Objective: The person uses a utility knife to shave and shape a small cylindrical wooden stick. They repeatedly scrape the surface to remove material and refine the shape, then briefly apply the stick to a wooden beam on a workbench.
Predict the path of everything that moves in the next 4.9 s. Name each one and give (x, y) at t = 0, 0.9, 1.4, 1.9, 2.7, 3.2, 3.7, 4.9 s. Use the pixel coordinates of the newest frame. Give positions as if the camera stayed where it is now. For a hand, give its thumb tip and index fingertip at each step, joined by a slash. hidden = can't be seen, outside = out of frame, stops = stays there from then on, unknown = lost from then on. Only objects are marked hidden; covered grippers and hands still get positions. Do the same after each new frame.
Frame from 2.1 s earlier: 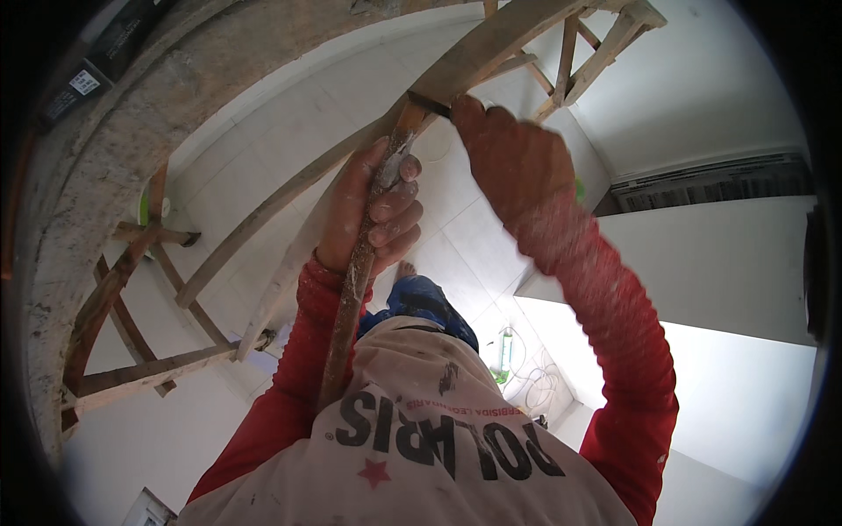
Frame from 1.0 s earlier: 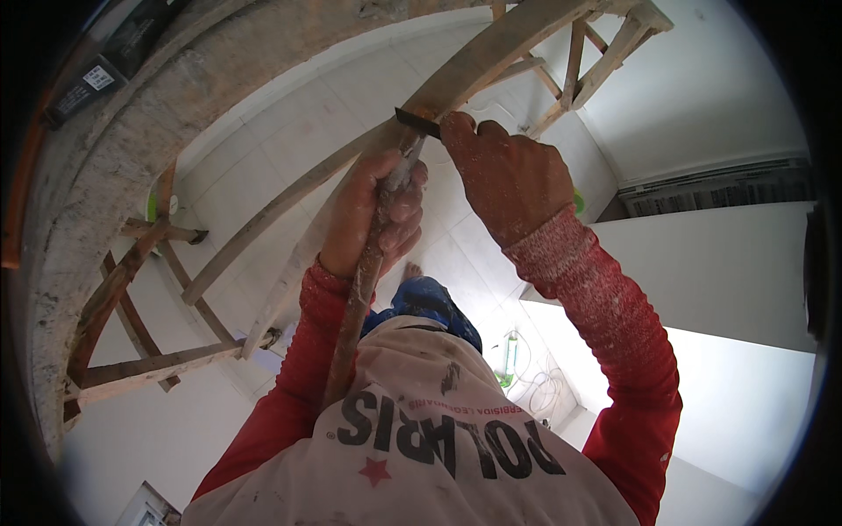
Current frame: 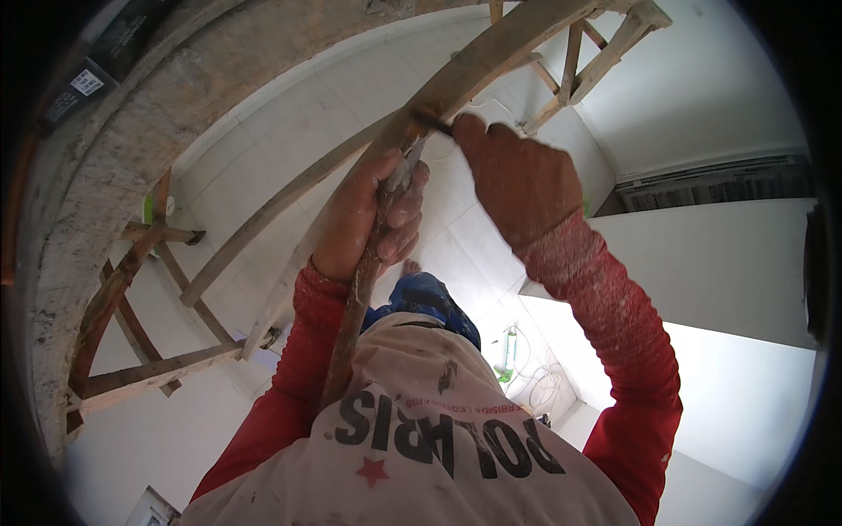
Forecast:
green-handled utility knife: (445, 129) (445, 115) (443, 115) (432, 130) (440, 146) (432, 157) (432, 138) (432, 158)

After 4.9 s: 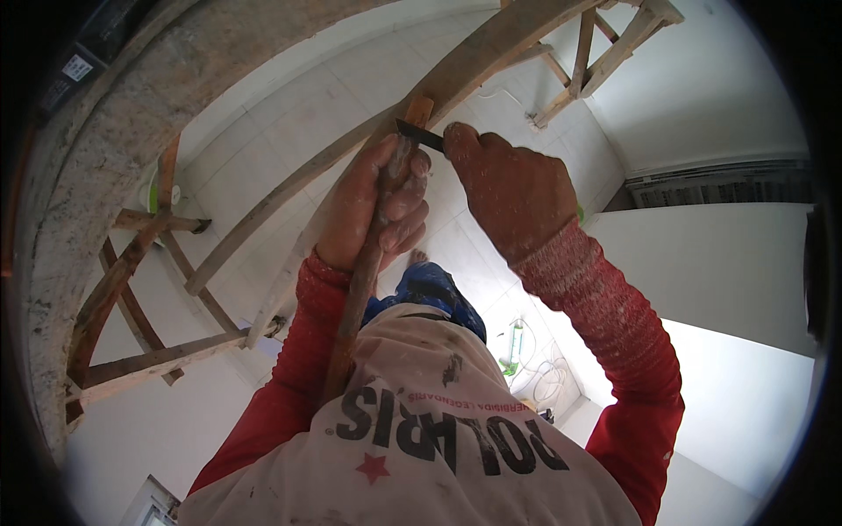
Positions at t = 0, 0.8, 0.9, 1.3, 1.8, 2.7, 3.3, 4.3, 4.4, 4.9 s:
green-handled utility knife: (437, 142) (437, 110) (432, 135) (439, 110) (444, 107) (433, 127) (427, 126) (432, 131) stops

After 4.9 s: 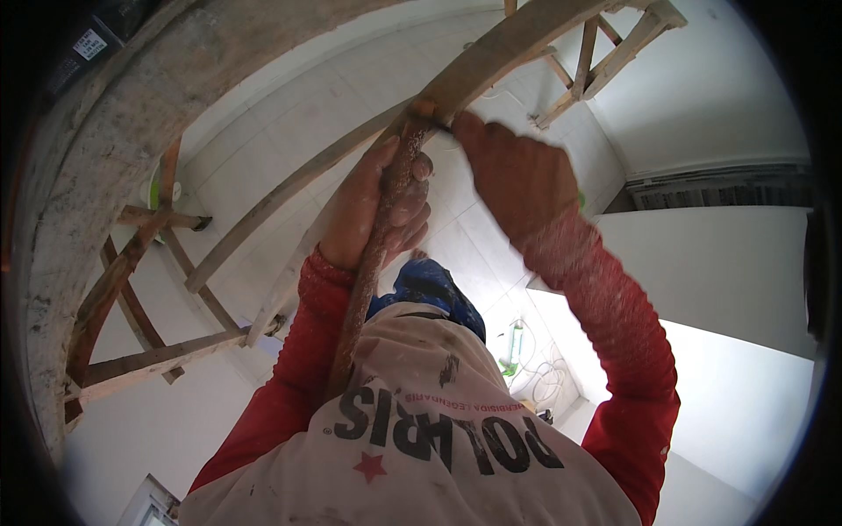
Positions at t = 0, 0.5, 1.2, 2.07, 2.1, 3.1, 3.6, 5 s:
long thin brown stick: (376, 245) (372, 243) (372, 245) (368, 250) (368, 250) (537, 319) (589, 389) (349, 491)
green-handled utility knife: (445, 128) (441, 125) (436, 150) (432, 150) (422, 165) (502, 216) (566, 206) hidden
left hand: (385, 135)/(419, 169) (382, 134)/(417, 168) (380, 135)/(415, 169) (374, 150)/(409, 178) (373, 150)/(408, 178) (586, 219)/(575, 210) (610, 280)/(586, 242) (274, 497)/(269, 473)
right hand: (477, 142)/(483, 128) (470, 151)/(470, 134) (470, 161)/(475, 145) (463, 164)/(469, 145) (457, 172)/(463, 153) (491, 209)/(487, 217) (565, 177)/(546, 187) unknown

